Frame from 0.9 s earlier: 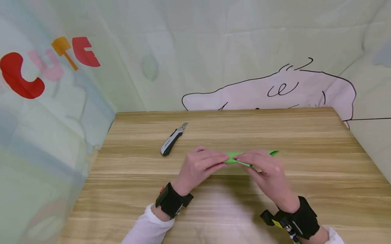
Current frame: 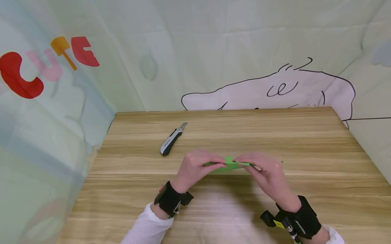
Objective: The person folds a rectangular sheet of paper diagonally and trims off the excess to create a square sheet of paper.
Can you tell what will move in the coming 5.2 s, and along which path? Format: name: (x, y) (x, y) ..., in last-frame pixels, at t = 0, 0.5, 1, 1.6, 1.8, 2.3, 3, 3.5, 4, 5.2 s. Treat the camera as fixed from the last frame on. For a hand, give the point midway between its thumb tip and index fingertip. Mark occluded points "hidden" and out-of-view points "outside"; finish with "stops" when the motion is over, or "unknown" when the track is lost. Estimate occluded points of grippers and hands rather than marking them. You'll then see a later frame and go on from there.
green paper sheet: (231, 165) (237, 160) (239, 155) (233, 160) (230, 161) (232, 160) (243, 156) (242, 156) (241, 157) (233, 150)
left hand: (227, 164) (219, 156) (209, 146) (220, 155) (230, 166) (227, 167) (209, 149) (205, 147) (205, 147) (200, 139)
right hand: (243, 162) (257, 152) (268, 146) (256, 153) (240, 166) (241, 168) (272, 147) (274, 147) (273, 147) (270, 147)

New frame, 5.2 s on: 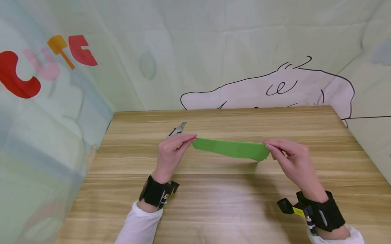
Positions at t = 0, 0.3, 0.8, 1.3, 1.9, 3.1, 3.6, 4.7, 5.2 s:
green paper sheet: (232, 149) (231, 149) (240, 133) (231, 148) (226, 150) stops
black and silver utility knife: (176, 132) (176, 132) (176, 132) (176, 132) (172, 137) (200, 127) (244, 150) (280, 134) (277, 139)
left hand: (199, 138) (197, 136) (200, 133) (204, 141) (180, 139) (200, 137) (238, 160) (233, 169) (234, 164)
right hand: (269, 146) (270, 145) (281, 136) (260, 142) (259, 148) (245, 148) (242, 148) (282, 129) (277, 139)

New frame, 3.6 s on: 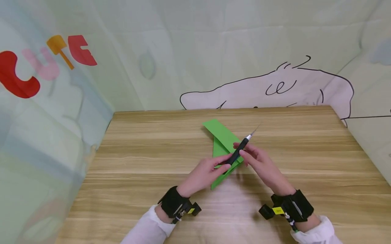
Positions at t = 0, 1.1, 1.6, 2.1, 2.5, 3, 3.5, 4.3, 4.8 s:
green paper sheet: (225, 150) (225, 150) (226, 148) (224, 146) (213, 151) (213, 150) (212, 151) (214, 154) (213, 155)
black and silver utility knife: (240, 149) (278, 134) (274, 139) (269, 139) (269, 147) (265, 150) (254, 157) stops
left hand: (236, 159) (232, 169) (233, 163) (232, 160) (223, 161) (223, 158) (226, 156) (228, 160) (227, 163)
right hand: (241, 147) (281, 129) (275, 139) (270, 140) (272, 149) (268, 155) (258, 161) (254, 156) (257, 157)

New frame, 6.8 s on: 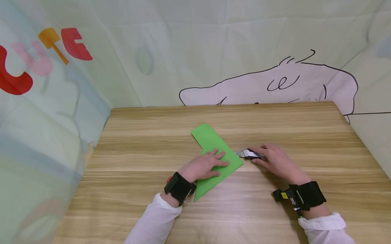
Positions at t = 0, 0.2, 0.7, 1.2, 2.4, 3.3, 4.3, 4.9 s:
green paper sheet: hidden (215, 157) (215, 158) (218, 163) (221, 166) (223, 168) (225, 171) (218, 157)
black and silver utility knife: (254, 155) (254, 155) (253, 155) (253, 155) (257, 158) (256, 152) (265, 145) (283, 143)
narrow green paper strip: hidden hidden hidden hidden hidden hidden (232, 165) (226, 149)
right hand: (254, 154) (254, 154) (254, 154) (253, 155) (258, 157) (256, 151) (267, 144) (286, 145)

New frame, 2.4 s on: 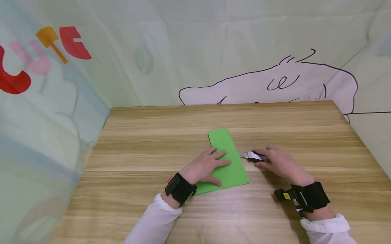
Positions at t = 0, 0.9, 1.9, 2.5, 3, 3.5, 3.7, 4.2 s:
green paper sheet: (221, 165) (223, 168) (225, 171) (218, 156) (218, 152) stops
black and silver utility knife: (257, 157) (256, 151) (265, 144) (283, 142) (287, 143) (294, 151) stops
narrow green paper strip: hidden hidden (232, 164) (226, 149) (226, 146) (226, 145) (227, 145) (229, 144)
left hand: (230, 174) (230, 179) (229, 181) (223, 169) (224, 164) (220, 159) (219, 165) (219, 159)
right hand: (257, 156) (256, 151) (266, 144) (286, 144) (290, 146) (256, 147) (241, 156) (237, 161)

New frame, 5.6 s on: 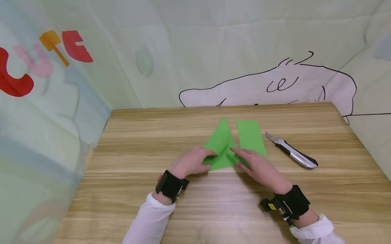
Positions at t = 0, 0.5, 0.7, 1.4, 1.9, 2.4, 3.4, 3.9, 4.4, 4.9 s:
green paper sheet: (220, 148) (221, 148) (220, 148) (226, 135) (225, 136) (217, 139) (210, 152) stops
left hand: (217, 160) (216, 162) (215, 155) (214, 134) (217, 137) (208, 134) (203, 151) (203, 151) (206, 153) (203, 154)
right hand: (237, 156) (234, 153) (234, 156) (247, 143) (246, 145) (239, 149) (235, 161) (229, 162) (217, 156) (215, 153)

